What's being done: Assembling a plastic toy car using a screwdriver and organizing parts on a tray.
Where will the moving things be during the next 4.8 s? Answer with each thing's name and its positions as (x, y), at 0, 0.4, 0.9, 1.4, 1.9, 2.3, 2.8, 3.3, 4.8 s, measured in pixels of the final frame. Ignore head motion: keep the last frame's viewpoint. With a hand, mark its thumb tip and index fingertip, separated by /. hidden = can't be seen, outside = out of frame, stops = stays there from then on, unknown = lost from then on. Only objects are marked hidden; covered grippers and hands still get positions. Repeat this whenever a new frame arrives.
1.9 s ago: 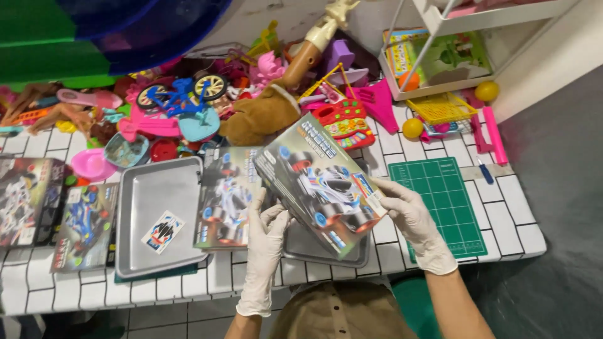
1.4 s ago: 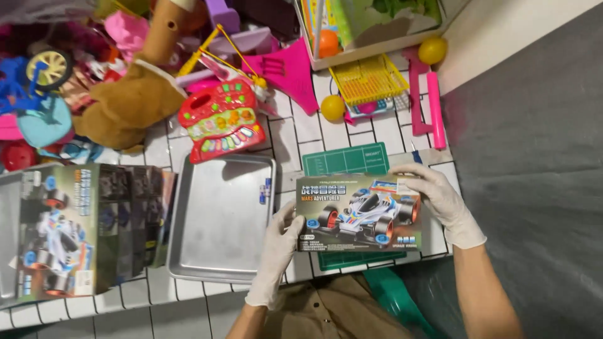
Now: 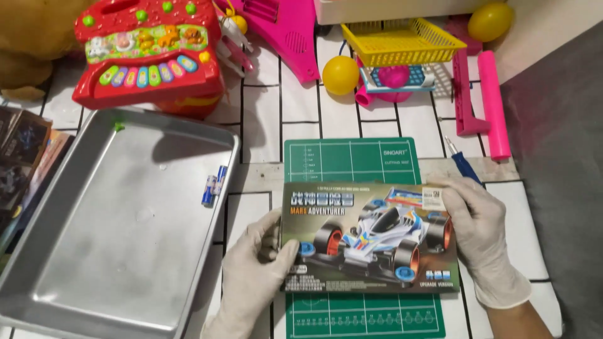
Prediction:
toy car box lid with race car picture: (369, 237) (366, 236) (371, 231) (417, 200) (396, 140) (502, 17) outside (460, 12) (460, 12)
white cardboard box base: hidden hidden hidden (377, 291) (377, 291) (377, 291) (368, 266) (369, 254) (338, 306)
red toy car body shell: hidden hidden hidden hidden (353, 216) (353, 216) (353, 216) (353, 216) (320, 216)
black toy car chassis: hidden hidden hidden (334, 257) (334, 257) (334, 257) (334, 257) (334, 257) (298, 276)
sticker sheet with white back: hidden hidden hidden hidden (397, 247) (397, 247) (397, 247) (397, 247) (377, 261)
left hand: (294, 247)/(279, 212) (294, 250)/(280, 221) (333, 263)/(300, 220) (351, 223)/(328, 164) (282, 176)/(265, 116) (298, 178)/(298, 154) (321, 200)/(319, 199) (316, 218)/(317, 205) (209, 222)/(219, 219)
right hand: (445, 191)/(433, 185) (440, 190)/(425, 181) (437, 187)/(424, 177) (507, 181)/(482, 163) (487, 190)/(472, 147) (530, 127)/(597, 78) (510, 50)/(515, 12) (419, 180)/(416, 166) (451, 165)/(430, 157)

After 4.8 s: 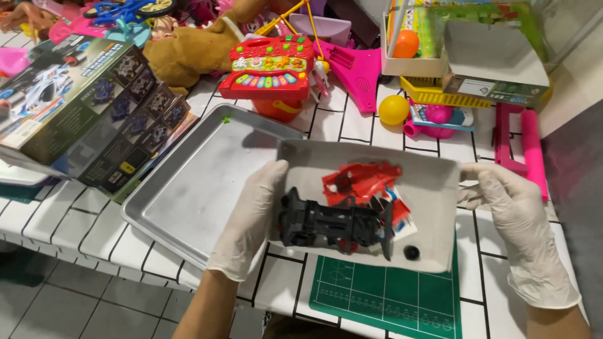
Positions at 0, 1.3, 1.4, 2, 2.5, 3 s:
white cardboard box base: (366, 204) (196, 166) (196, 167) (199, 158) (198, 159) (345, 210)
red toy car body shell: (361, 181) (234, 169) (236, 177) (238, 196) hidden hidden
black toy car chassis: (334, 224) (241, 202) (239, 205) (229, 211) hidden hidden
sticker sheet with white back: (399, 217) hidden hidden (240, 171) stops
left hand: (285, 158)/(288, 167) (188, 223)/(151, 196) (188, 224)/(148, 197) (195, 224)/(155, 203) (144, 222)/(118, 192) (250, 184)/(263, 167)
right hand: (476, 172)/(460, 168) (437, 192)/(433, 183) (437, 193)/(432, 184) (438, 192)/(433, 183) (438, 196)/(433, 163) (449, 198)/(429, 187)

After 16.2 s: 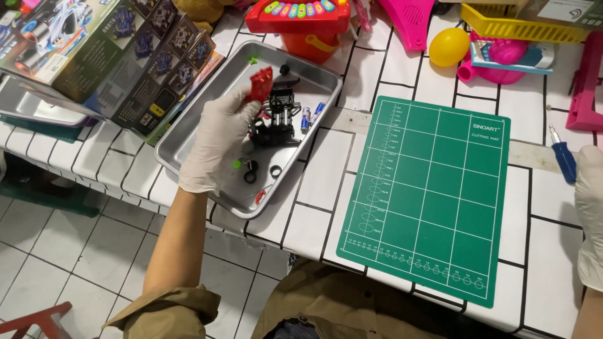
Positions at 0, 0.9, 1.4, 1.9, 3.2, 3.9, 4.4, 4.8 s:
red toy car body shell: (260, 87) (314, 119) (369, 142) (276, 133) (233, 153) stops
black toy car chassis: (277, 115) (277, 115) (277, 115) (277, 115) (240, 97) (237, 106) (364, 143) (463, 195)
left hand: (266, 105)/(267, 88) (303, 122)/(308, 116) (354, 138)/(358, 125) (265, 124)/(274, 108) (216, 89)/(220, 76) (200, 83)/(202, 75) (321, 111)/(328, 100) (443, 140)/(453, 147)

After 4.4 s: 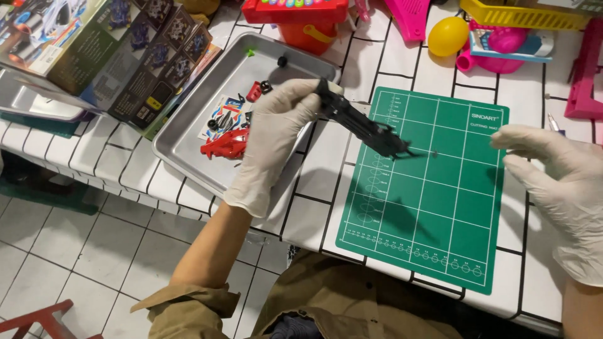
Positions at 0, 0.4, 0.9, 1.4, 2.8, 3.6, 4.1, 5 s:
black toy car chassis: (366, 125) (464, 178) (438, 170) (438, 154) (430, 159) stops
thin metal axle rod: (257, 183) (257, 183) (257, 183) (257, 183) (257, 183) (257, 183) (264, 184) (442, 172)
left hand: (321, 97)/(327, 85) (445, 126)/(456, 132) (422, 146)/(464, 115) (415, 166)/(416, 152) (407, 169)/(414, 156) (247, 190)/(249, 186) (251, 192)/(247, 183) (430, 189)/(434, 179)
right hand: (504, 158)/(503, 132) (469, 181)/(458, 151) (448, 186)/(451, 173) (454, 170)/(453, 160) (450, 175)/(448, 161) (473, 159)/(474, 150) (478, 160)/(478, 150) (456, 186)/(454, 171)

